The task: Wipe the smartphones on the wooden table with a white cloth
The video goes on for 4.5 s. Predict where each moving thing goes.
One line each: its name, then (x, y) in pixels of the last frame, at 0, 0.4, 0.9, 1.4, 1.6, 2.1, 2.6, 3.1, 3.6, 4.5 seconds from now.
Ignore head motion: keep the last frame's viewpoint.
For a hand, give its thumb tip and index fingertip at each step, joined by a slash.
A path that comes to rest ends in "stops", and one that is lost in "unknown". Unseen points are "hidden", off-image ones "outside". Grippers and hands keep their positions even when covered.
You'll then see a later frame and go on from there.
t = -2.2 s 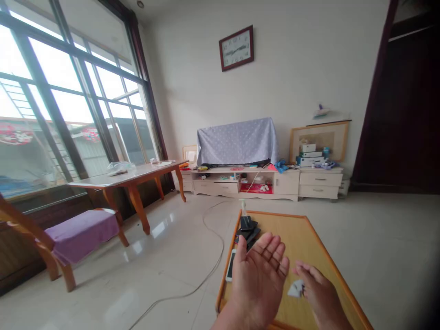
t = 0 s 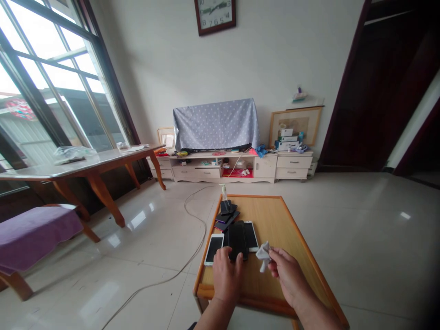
white cloth: (263, 255) (265, 252) (258, 248) (252, 238) (253, 239) (278, 250) (288, 267) (279, 269) (265, 271) (250, 276)
black smartphone: (237, 242) (239, 239) (239, 236) (238, 232) (238, 235) (257, 265) (264, 273) (260, 273) (259, 272) (260, 268)
left hand: (239, 256)/(234, 254) (245, 254)/(233, 235) (241, 251)/(228, 232) (238, 248)/(225, 231) (239, 248)/(226, 232) (256, 285)/(244, 254) (259, 297)/(254, 259) (254, 295)/(242, 260) (252, 290)/(242, 260) (246, 286)/(242, 262)
right hand: (268, 251)/(265, 252) (269, 247)/(267, 248) (260, 244)/(260, 245) (254, 235)/(254, 237) (255, 237)/(255, 238) (280, 248)/(280, 249) (293, 265)/(292, 263) (284, 265)/(282, 264) (273, 271)/(267, 256) (252, 295)/(248, 274)

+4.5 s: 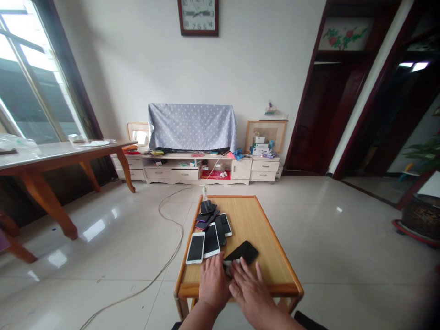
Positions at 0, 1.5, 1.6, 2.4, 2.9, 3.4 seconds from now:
white cloth: (232, 265) (247, 239) (241, 243) (247, 241) (251, 245) (249, 253)
right hand: (235, 280)/(231, 264) (242, 247)/(243, 240) (237, 254)/(237, 246) (243, 249)/(244, 240) (247, 253)/(247, 245) (248, 260)/(246, 252)

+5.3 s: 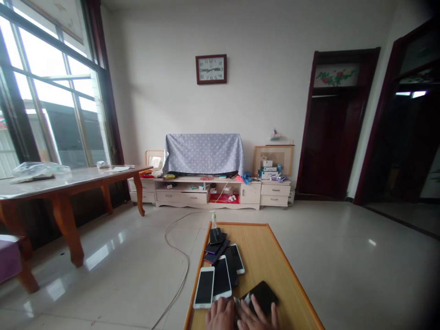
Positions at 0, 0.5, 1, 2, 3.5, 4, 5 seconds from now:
white cloth: hidden hidden (240, 300) (264, 292) (277, 288) (267, 285) (266, 292)

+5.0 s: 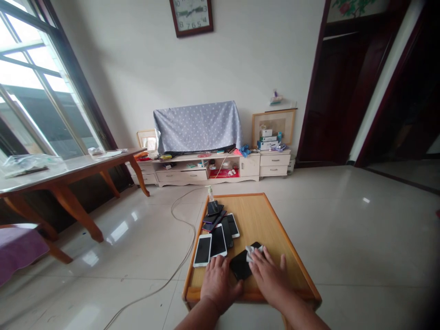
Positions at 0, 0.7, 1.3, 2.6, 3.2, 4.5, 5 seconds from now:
white cloth: (253, 253) (249, 268) (258, 249) (253, 262) (256, 251) (261, 256) (262, 264)
right hand: (251, 264)/(249, 254) (252, 278)/(246, 269) (256, 258)/(254, 250) (255, 271)/(251, 260) (254, 261)/(254, 253) (265, 252)/(263, 247) (263, 251)/(262, 251)

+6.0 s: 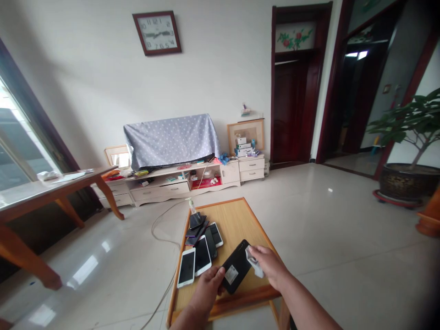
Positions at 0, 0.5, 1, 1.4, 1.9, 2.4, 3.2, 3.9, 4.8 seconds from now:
white cloth: (254, 262) (253, 267) (257, 263) (253, 259) (247, 259) (241, 260) (222, 274) (218, 276) (218, 269)
left hand: (227, 268)/(227, 280) (235, 291)/(225, 265) (234, 287)/(225, 265) (234, 288)/(224, 264) (232, 288)/(222, 264) (225, 291)/(216, 271) (222, 293)/(216, 273) (219, 294)/(212, 267) (218, 292)/(211, 265)
right hand: (250, 247)/(250, 253) (250, 253)/(249, 260) (256, 250)/(254, 246) (254, 255)/(251, 249) unknown

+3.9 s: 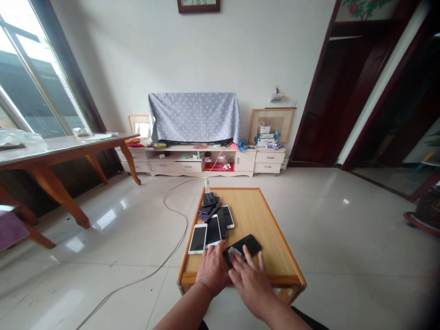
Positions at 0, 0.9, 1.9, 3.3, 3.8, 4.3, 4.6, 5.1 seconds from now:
white cloth: (234, 253) (234, 247) (235, 250) (254, 247) (253, 247) (253, 248) (247, 246) (241, 247)
right hand: (234, 267)/(232, 253) (231, 257)/(231, 245) (236, 262)/(233, 249) (255, 252)/(252, 241) (256, 253)/(257, 250) (265, 241)/(264, 246) (250, 246)/(248, 245) (244, 259)/(236, 255)

